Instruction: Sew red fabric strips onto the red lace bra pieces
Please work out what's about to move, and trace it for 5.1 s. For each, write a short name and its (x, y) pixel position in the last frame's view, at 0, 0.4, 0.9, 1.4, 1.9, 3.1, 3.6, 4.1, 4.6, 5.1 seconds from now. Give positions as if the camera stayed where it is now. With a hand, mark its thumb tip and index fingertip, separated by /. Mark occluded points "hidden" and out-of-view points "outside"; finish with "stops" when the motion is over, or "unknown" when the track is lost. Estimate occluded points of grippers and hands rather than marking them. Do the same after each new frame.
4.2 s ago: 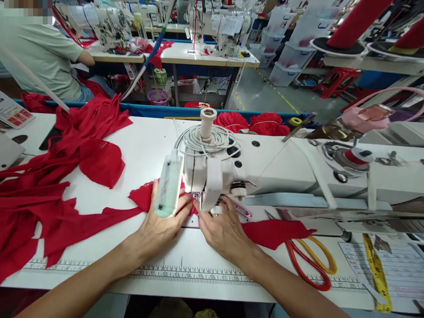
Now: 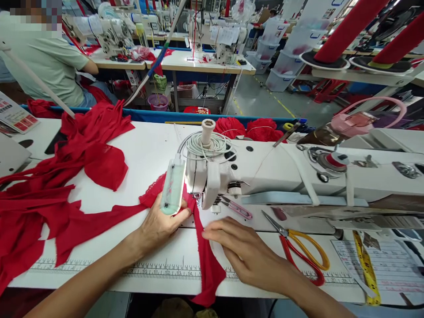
red lace bra piece with straps: (154, 192) (154, 198) (154, 202) (153, 200) (154, 193) (160, 193) (157, 190) (187, 203) (157, 194) (157, 195)
left hand: (176, 211)/(188, 214) (180, 215)/(192, 214) (185, 220)/(195, 215) (181, 217)/(195, 209) (182, 208)/(193, 205) (186, 242)/(187, 219) (178, 213)/(183, 216) (180, 214)/(191, 215) (182, 213)/(196, 208) (184, 215)/(196, 210)
right hand: (230, 246)/(205, 243) (212, 234)/(193, 230) (212, 230)/(197, 230) (213, 227)/(195, 221) (215, 227)/(193, 216) (222, 249)/(218, 242) (196, 242)/(190, 225) (198, 238)/(193, 229) (200, 232)/(192, 220) (195, 239)/(189, 224)

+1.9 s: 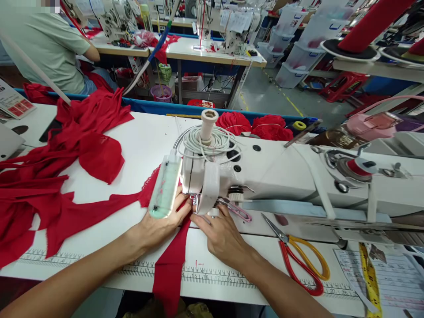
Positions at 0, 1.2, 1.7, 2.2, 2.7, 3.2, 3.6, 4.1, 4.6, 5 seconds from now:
red lace bra piece with straps: (149, 189) (154, 190) (152, 186) (182, 201) (152, 190) (152, 191) (154, 185) (156, 186) (156, 178) (156, 179)
left hand: (178, 206)/(189, 203) (180, 242)/(182, 218) (172, 212)/(178, 214) (175, 213)/(186, 214) (177, 211)/(192, 206) (179, 214)/(192, 209) (180, 210)/(190, 201) (182, 218)/(191, 214) (181, 211)/(190, 205) (175, 216)/(188, 216)
right hand: (211, 227)/(189, 215) (217, 251)/(213, 244) (190, 242)/(185, 225) (192, 239)/(187, 228) (195, 232)/(187, 219) (189, 239)/(184, 223) (193, 236)/(184, 221) (187, 248)/(180, 233) (184, 248)/(179, 225) (187, 249)/(182, 233)

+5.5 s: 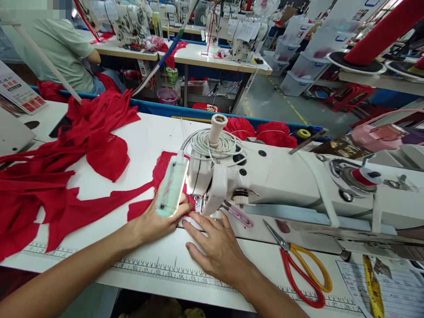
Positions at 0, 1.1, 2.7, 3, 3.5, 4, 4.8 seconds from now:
red lace bra piece with straps: (161, 171) (161, 172) (161, 163) (146, 194) (47, 240) (150, 246) (160, 249)
left hand: (178, 210)/(191, 210) (174, 220)/(192, 215) (161, 194)/(170, 200) (121, 217)/(141, 216) unknown
right hand: (189, 243)/(184, 224) (203, 223)/(192, 215) (208, 211)/(206, 215) (176, 224)/(155, 214) (87, 263)/(92, 259) (188, 232)/(188, 230) (189, 238)/(185, 230)

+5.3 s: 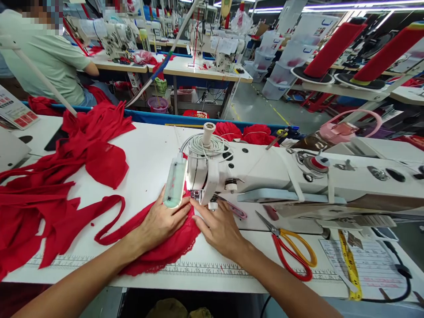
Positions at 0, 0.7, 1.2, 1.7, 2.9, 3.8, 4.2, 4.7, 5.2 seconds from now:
red lace bra piece with straps: (169, 246) (166, 237) (167, 229) (159, 235) (56, 270) (170, 240) (192, 238) (187, 243) (186, 259)
left hand: (186, 214)/(193, 208) (182, 209)/(188, 206) (181, 201)/(188, 201) (166, 210)/(176, 205) outside (152, 278)/(158, 260) (183, 293)/(184, 264) (161, 278)/(168, 258) (166, 232)/(171, 239)
right hand: (196, 216)/(191, 204) (194, 221)/(190, 215) (194, 223)/(190, 216) (194, 221)/(190, 219) (74, 223)/(57, 219) (174, 290)/(168, 273) (194, 271)/(187, 258) (184, 242)/(182, 238) (178, 227)/(171, 228)

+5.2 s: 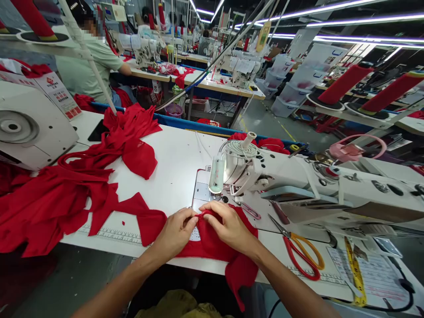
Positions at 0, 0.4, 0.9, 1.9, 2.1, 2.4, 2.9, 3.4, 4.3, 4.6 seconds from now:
red lace bra piece with straps: (215, 240) (225, 244) (224, 249) (196, 252) (147, 223) (164, 218) (172, 227) (170, 221) (171, 224) (172, 224)
left hand: (198, 216)/(200, 224) (212, 220)/(205, 230) (214, 228)/(210, 233) (177, 236)/(178, 229) unknown
right hand: (207, 214)/(201, 214) (215, 217)/(207, 218) (212, 222)/(206, 220) (180, 211)/(187, 219) (161, 183)/(167, 192) (190, 207)/(197, 218) (201, 223)/(205, 229) (202, 217)/(206, 224) (198, 199)/(201, 208) (199, 197)/(201, 207)

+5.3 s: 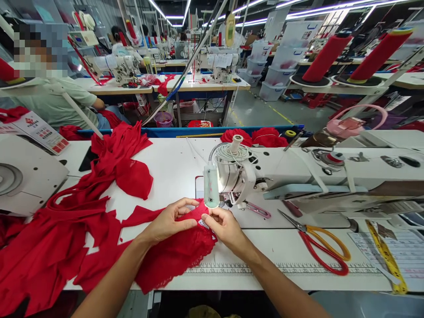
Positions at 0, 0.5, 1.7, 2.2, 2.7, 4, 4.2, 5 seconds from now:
red lace bra piece with straps: (178, 247) (177, 257) (221, 272) (239, 264) (238, 258) (239, 267) (250, 270) (288, 270)
left hand: (198, 222)/(200, 208) (201, 232)/(203, 207) (199, 244)/(202, 237) (209, 232)/(211, 228) (206, 227)/(205, 220) (193, 234)/(190, 229) (166, 225)/(164, 209) (150, 209)/(165, 211)
right hand: (200, 214)/(207, 224) (196, 216)/(197, 221) (206, 245)/(202, 237) (217, 231)/(213, 227) (216, 226)/(211, 222) (213, 228)/(221, 231) (222, 232)/(232, 233) (249, 232)/(254, 232)

